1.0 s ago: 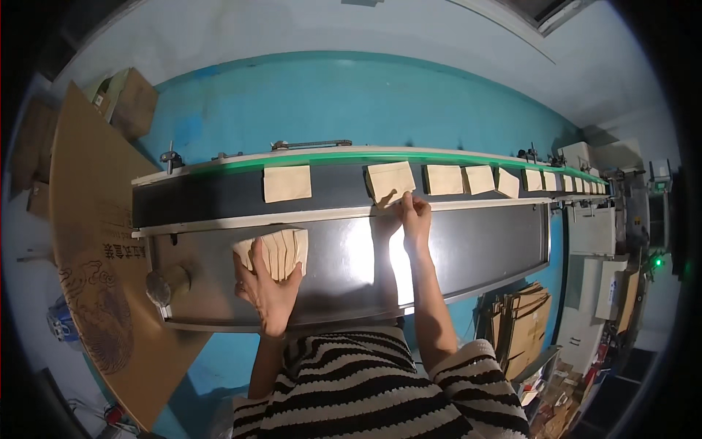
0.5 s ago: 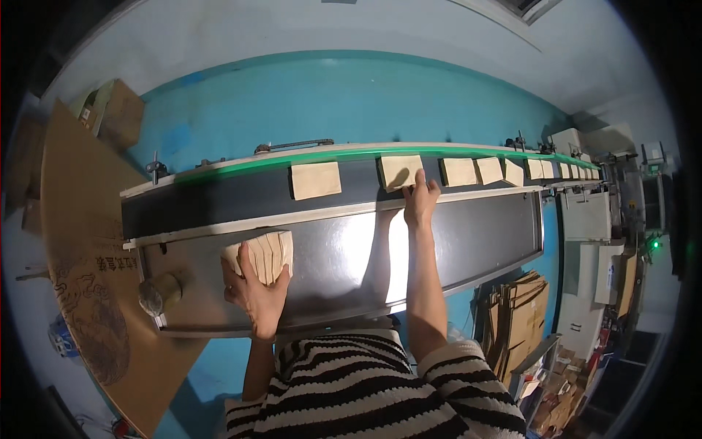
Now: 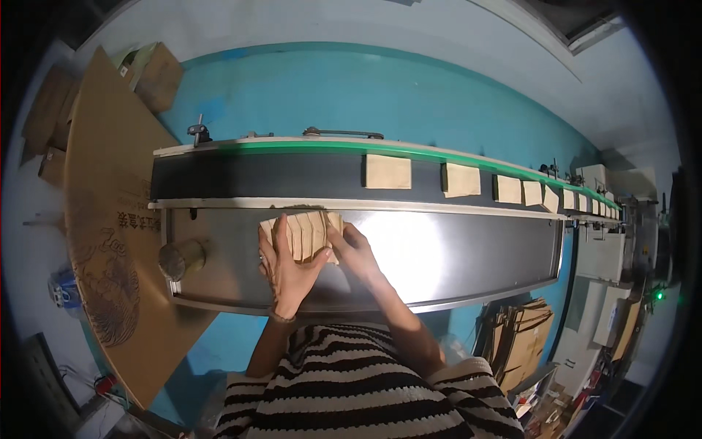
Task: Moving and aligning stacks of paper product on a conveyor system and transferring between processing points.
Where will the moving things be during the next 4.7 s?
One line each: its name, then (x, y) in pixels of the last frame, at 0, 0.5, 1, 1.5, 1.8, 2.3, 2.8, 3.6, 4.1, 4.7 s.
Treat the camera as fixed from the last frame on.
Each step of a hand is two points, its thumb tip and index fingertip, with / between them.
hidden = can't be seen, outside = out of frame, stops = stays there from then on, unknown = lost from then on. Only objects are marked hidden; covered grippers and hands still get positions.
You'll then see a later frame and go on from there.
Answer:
hand-sized stack of tan folded paper: (301, 236) (288, 237) (294, 231) (284, 234) (279, 234) (274, 241) (262, 240) hidden hidden hidden
left hand: (323, 252)/(280, 217) (305, 253)/(273, 218) (306, 247)/(283, 213) (289, 250)/(271, 217) (284, 245)/(260, 215) (275, 247)/(245, 221) (272, 257)/(248, 231) (271, 221)/(266, 204) (229, 402)/(225, 391) outside
right hand: (330, 231)/(331, 229) (312, 231)/(320, 230) (312, 228)/(322, 224) (296, 233)/(308, 232) (307, 208)/(308, 219) (297, 218)/(302, 220) (264, 238)/(282, 233) (308, 274)/(310, 272) (233, 397)/(233, 394) outside

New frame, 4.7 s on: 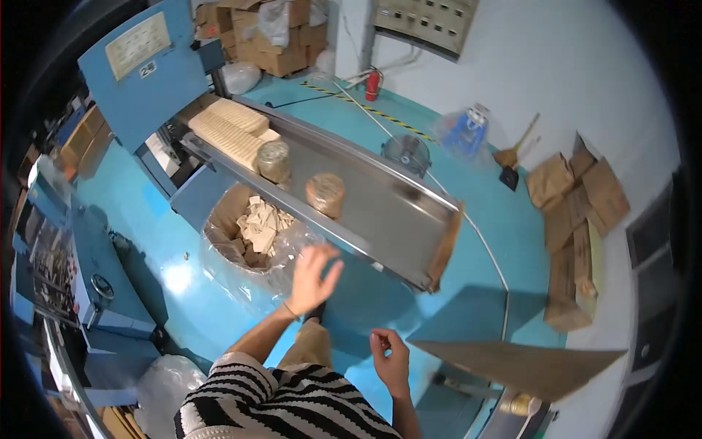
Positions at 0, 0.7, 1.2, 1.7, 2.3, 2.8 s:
brown tape-wrapped cylindrical weight: (325, 194) (321, 144) (261, 114) stops
silvery tape-wrapped cylindrical weight: (273, 161) (273, 161) (273, 154) (313, 138) stops
long row of tan folded paper: (227, 138) (227, 138) (229, 124) (234, 132) (235, 141) (235, 141)
left hand: (337, 267)/(335, 255) (271, 134)/(277, 126) (253, 152)/(259, 132) (241, 137)/(228, 120) (209, 117)/(194, 120) (210, 117)/(198, 121)
right hand: (371, 336)/(373, 331) (312, 158)/(338, 137) (265, 157)/(276, 128) (259, 145)/(275, 135) (251, 150)/(270, 139) (249, 156)/(271, 144)

